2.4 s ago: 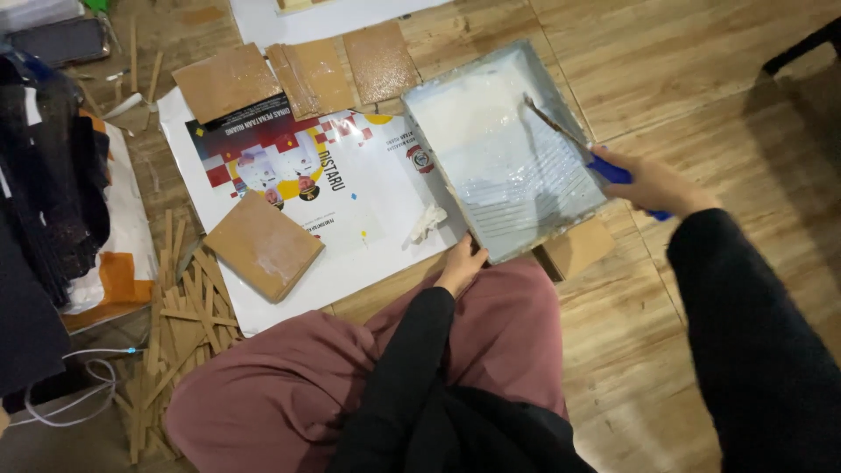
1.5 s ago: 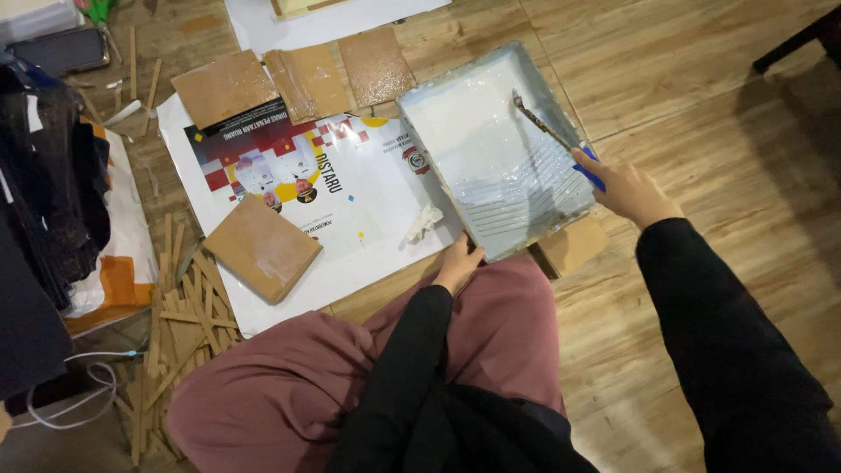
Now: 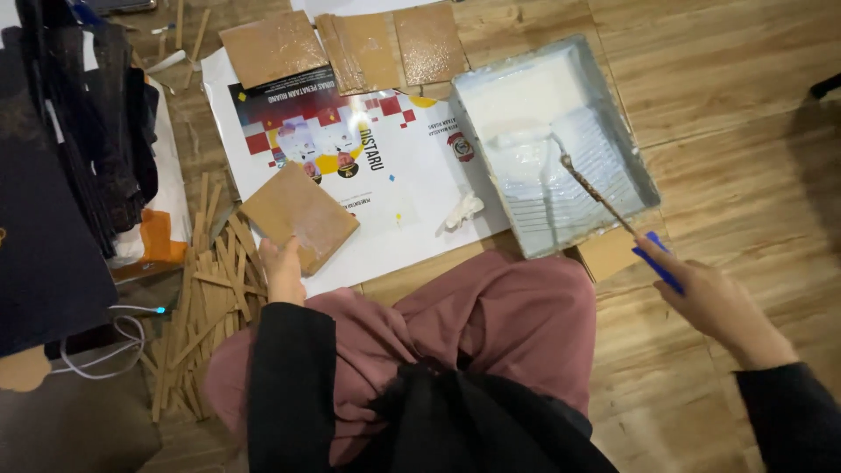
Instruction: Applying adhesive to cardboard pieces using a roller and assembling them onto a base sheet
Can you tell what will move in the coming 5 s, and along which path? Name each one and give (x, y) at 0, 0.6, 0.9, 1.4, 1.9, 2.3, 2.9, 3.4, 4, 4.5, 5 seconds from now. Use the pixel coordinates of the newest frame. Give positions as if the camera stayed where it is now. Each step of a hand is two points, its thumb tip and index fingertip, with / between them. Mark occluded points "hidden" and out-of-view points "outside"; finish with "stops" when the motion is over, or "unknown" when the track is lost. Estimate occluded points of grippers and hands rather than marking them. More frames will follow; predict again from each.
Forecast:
paint roller with blue handle: (598, 198) (549, 160) (574, 187) (548, 160) (561, 185) (549, 165) (550, 179) (569, 175) (538, 161) (564, 184) (564, 166)
right hand: (663, 286)/(643, 235) (588, 230)/(574, 186) (631, 262)/(610, 211) (579, 230)/(568, 191) (614, 263)/(594, 220) (580, 232)/(568, 189) (600, 255)/(580, 208) (619, 244)/(604, 198) (571, 235)/(556, 197) (619, 261)/(597, 214) (606, 227)/(596, 185)

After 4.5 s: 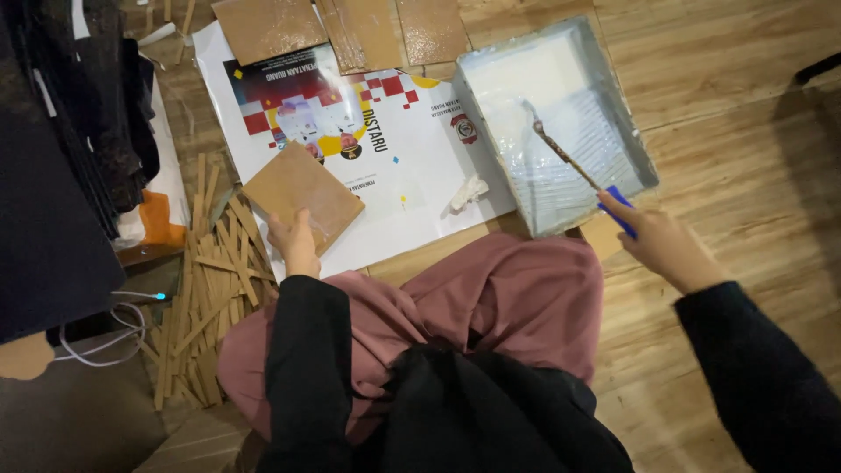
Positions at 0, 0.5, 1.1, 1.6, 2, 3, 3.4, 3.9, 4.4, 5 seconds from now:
paint roller with blue handle: (570, 162) (574, 143) (588, 158) (599, 190) (650, 223) (624, 189) (629, 210) (624, 205) (638, 201) (588, 189)
left hand: (300, 211)/(270, 215) (303, 217)/(279, 210) (305, 216)/(273, 214) (306, 214)/(275, 214) (306, 214)/(273, 215) (303, 213)/(270, 213) (305, 218)/(272, 219) (305, 217)/(276, 216) (305, 215)/(272, 216) (305, 217)/(287, 212)
right hand: (624, 237)/(602, 191) (615, 202)/(604, 161) (638, 229)/(618, 184) (652, 273)/(632, 222) (707, 316)/(694, 262) (676, 273)/(657, 223) (681, 302)/(665, 253) (676, 294)/(657, 243) (681, 283)/(671, 231) (643, 270)/(624, 221)

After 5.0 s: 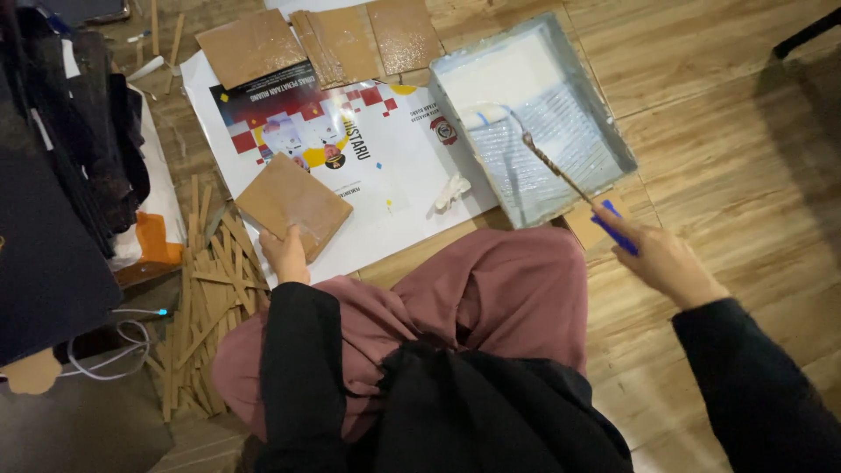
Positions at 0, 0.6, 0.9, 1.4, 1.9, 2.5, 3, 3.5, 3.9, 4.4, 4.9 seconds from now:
paint roller with blue handle: (561, 176) (599, 172) (649, 202) (643, 182) (651, 165) (650, 165) (632, 180) (632, 175) (637, 181) (481, 212) (384, 215)
left hand: (294, 226)/(277, 223) (295, 226)/(268, 224) (293, 227)/(278, 223) (295, 229)/(293, 231) (294, 229)/(287, 223) (297, 228)/(297, 226) (301, 233)/(293, 232) (305, 238)/(300, 229) (313, 238)/(303, 229) (312, 247)/(309, 247) (316, 248)/(314, 254)
right hand: (620, 251)/(598, 204) (657, 248)/(634, 201) (720, 283)/(702, 227) (709, 254)/(686, 208) (711, 235)/(686, 186) (709, 235)/(695, 175) (690, 253)/(665, 200) (689, 246)/(658, 193) (698, 255)/(664, 207) (554, 278)/(526, 232) (473, 266)/(432, 234)

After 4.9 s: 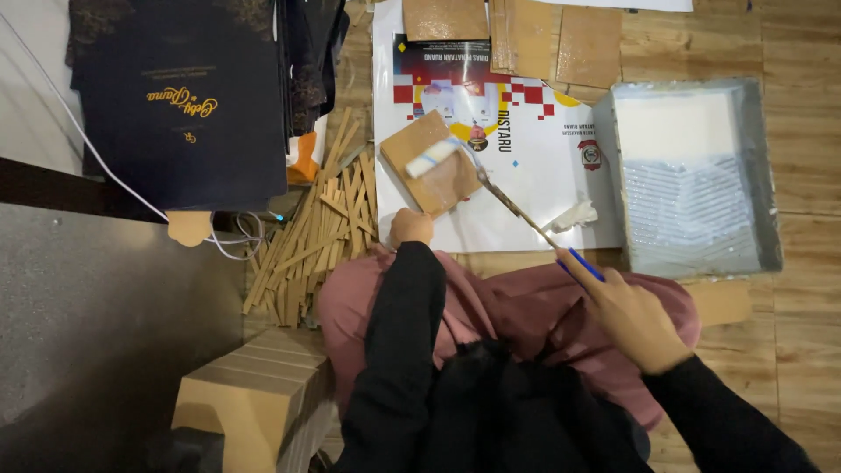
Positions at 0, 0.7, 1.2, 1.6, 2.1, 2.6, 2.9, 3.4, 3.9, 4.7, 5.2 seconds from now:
paint roller with blue handle: (520, 214) (510, 221) (499, 220) (561, 266) (512, 190) (516, 193) (567, 255) (735, 282) (714, 268) stops
left hand: (423, 217)/(416, 222) (383, 197)/(340, 187) (371, 187)/(331, 188) (366, 191)/(334, 189) (376, 183)/(344, 188) (386, 184)/(355, 185) (387, 185)/(357, 185) (414, 192)/(392, 190) (414, 196)/(411, 201) (421, 191)/(412, 196) (423, 186)/(411, 195)
right hand: (590, 298)/(563, 251) (600, 308)/(561, 266) (579, 309)/(541, 264) (645, 375)/(620, 315) (579, 271)/(557, 229) (581, 279)/(562, 233) (657, 361)/(625, 305) (744, 401)/(773, 376) (714, 354)/(737, 342) (486, 172)/(477, 169) (483, 173)/(476, 173)

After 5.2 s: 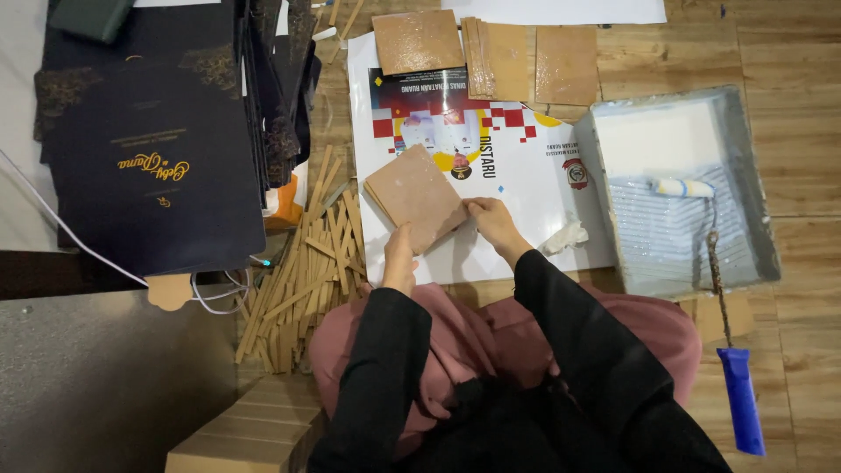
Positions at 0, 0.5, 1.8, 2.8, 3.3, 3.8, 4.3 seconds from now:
paint roller with blue handle: (717, 282) (717, 282) (717, 282) (747, 318) (703, 230) (713, 234) (708, 251)
square brown cardboard piece: (417, 198) (440, 198) (510, 150) (508, 158) stops
left hand: (411, 223)/(400, 229) (420, 225)/(418, 226) (427, 212)/(408, 208) (408, 227)/(390, 219) (407, 225)/(391, 218) (410, 224)/(391, 215) (611, 281)/(594, 267)
right hand: (472, 203)/(465, 202) (494, 218)/(489, 212) (548, 189)/(545, 181) (783, 437)/(805, 435) (731, 316)/(745, 324) (757, 320)/(775, 322) (756, 350)/(784, 347)

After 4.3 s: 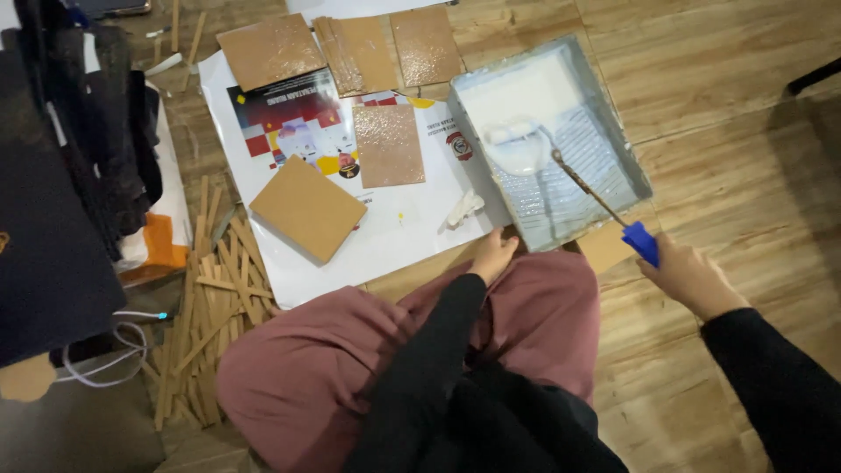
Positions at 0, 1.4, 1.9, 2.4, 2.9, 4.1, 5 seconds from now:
paint roller with blue handle: (585, 187) (562, 206) (567, 170) (579, 176) (615, 175) (613, 215) (606, 224)
left hand: (514, 237)/(501, 228) (502, 178)/(476, 162) (502, 177)/(474, 155) (516, 189)/(481, 163) (514, 198)/(483, 178) (509, 203)/(486, 190) (521, 241)/(504, 227)
right hand: (639, 263)/(661, 254) (572, 225)/(570, 202) (578, 184)/(552, 159) (586, 185)/(565, 166) (617, 182)/(599, 164) (617, 226)/(601, 207) (607, 230)/(596, 208)

